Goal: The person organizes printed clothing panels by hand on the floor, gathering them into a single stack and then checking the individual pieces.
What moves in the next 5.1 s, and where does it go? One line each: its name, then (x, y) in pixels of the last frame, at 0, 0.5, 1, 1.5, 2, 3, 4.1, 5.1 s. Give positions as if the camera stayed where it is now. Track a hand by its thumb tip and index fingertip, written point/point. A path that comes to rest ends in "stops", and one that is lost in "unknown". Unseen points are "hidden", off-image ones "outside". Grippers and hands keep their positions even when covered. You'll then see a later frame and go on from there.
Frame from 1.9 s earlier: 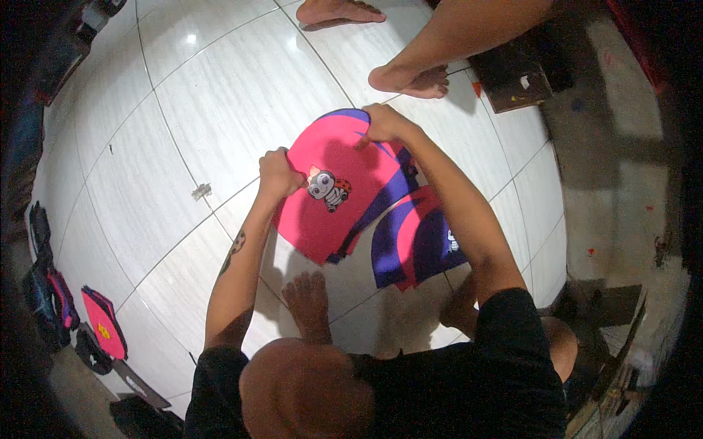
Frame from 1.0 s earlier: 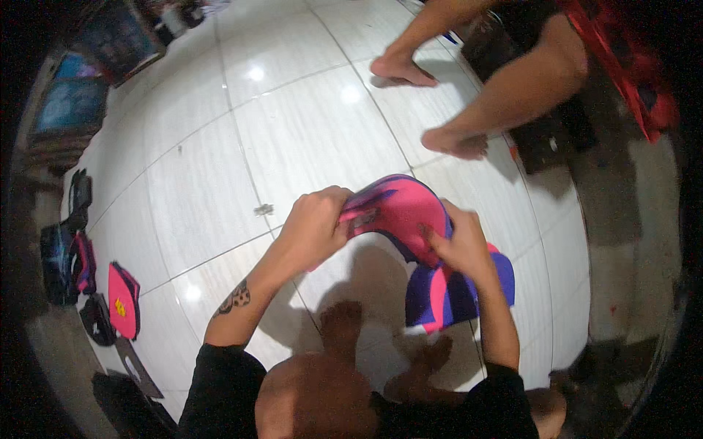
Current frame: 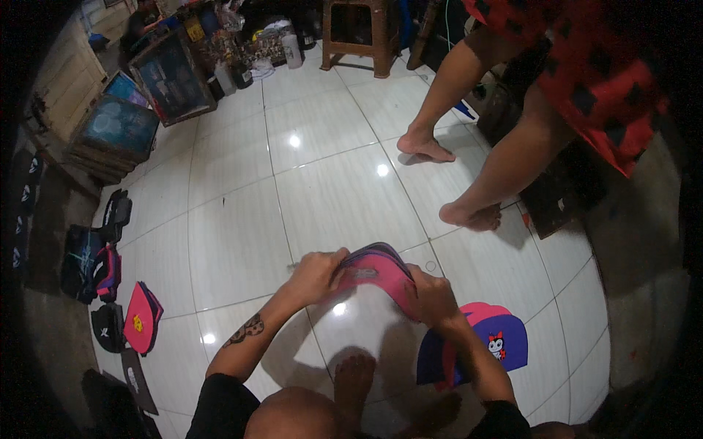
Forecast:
pink-topped stack of printed fabric panels: (373, 272) (384, 273) (378, 272) (374, 278) (382, 280) (373, 287) (377, 297) (385, 297)
left hand: (346, 276)/(345, 259) (357, 273)/(357, 252) (356, 275)/(350, 260) (358, 283)/(352, 267) (366, 286)/(356, 267) (352, 294)/(353, 287) (396, 307)/(371, 264) (398, 322)/(359, 279)
right hand: (404, 285)/(409, 271) (414, 286)/(417, 269) (405, 288)/(412, 270) (412, 300)/(409, 273) (407, 297)/(409, 271) (382, 314)/(392, 295) (325, 274)/(359, 215) (394, 281)/(404, 279)

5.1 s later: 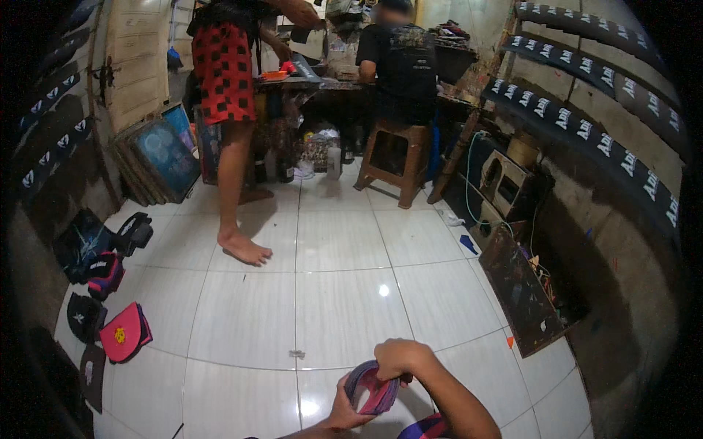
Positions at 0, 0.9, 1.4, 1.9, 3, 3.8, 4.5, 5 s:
pink-topped stack of printed fabric panels: (373, 390) (356, 384) (348, 381) (356, 377) (348, 397) (358, 385) (341, 391) (356, 389)
purple-topped stack of printed fabric panels: (424, 429) (424, 429) (424, 429) (424, 429) (424, 429) (424, 429) (450, 434) (449, 433)
left hand: (380, 412)/(353, 373) (332, 385)/(329, 377) (325, 376)/(322, 363) (324, 379)/(331, 367) (325, 384)/(317, 372) (327, 386)/(326, 378) (317, 383)/(313, 374) outside
right hand: (385, 376)/(393, 377) (393, 406)/(399, 403) (379, 401)/(386, 383) (380, 398)/(384, 380) (377, 401)/(383, 397) (383, 403)/(390, 394) (463, 428)/(474, 430) (458, 429)/(484, 425)

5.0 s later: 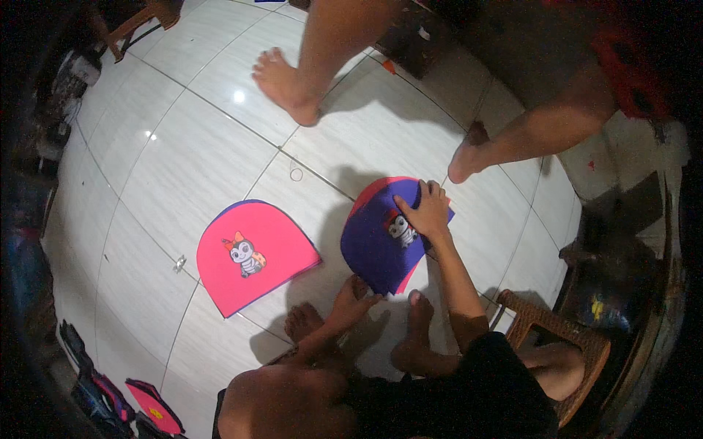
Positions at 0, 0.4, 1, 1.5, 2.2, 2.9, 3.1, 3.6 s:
purple-topped stack of printed fabric panels: (392, 233) (391, 246) (388, 187) (365, 172) (281, 224) (251, 256) (248, 269) (275, 256)
left hand: (379, 294)/(364, 274) (383, 292)/(365, 273) (336, 217)/(328, 200) (320, 178)/(308, 164) (233, 233)/(228, 218) (230, 288)/(219, 289) (230, 297)/(218, 299) (238, 228)/(234, 222)
right hand: (403, 199)/(430, 179) (406, 222)/(418, 203) (422, 211)/(425, 205) (407, 210)/(412, 195) (341, 220)/(344, 219) (290, 237)/(298, 224) (285, 249)/(295, 240) (303, 247)/(303, 240)

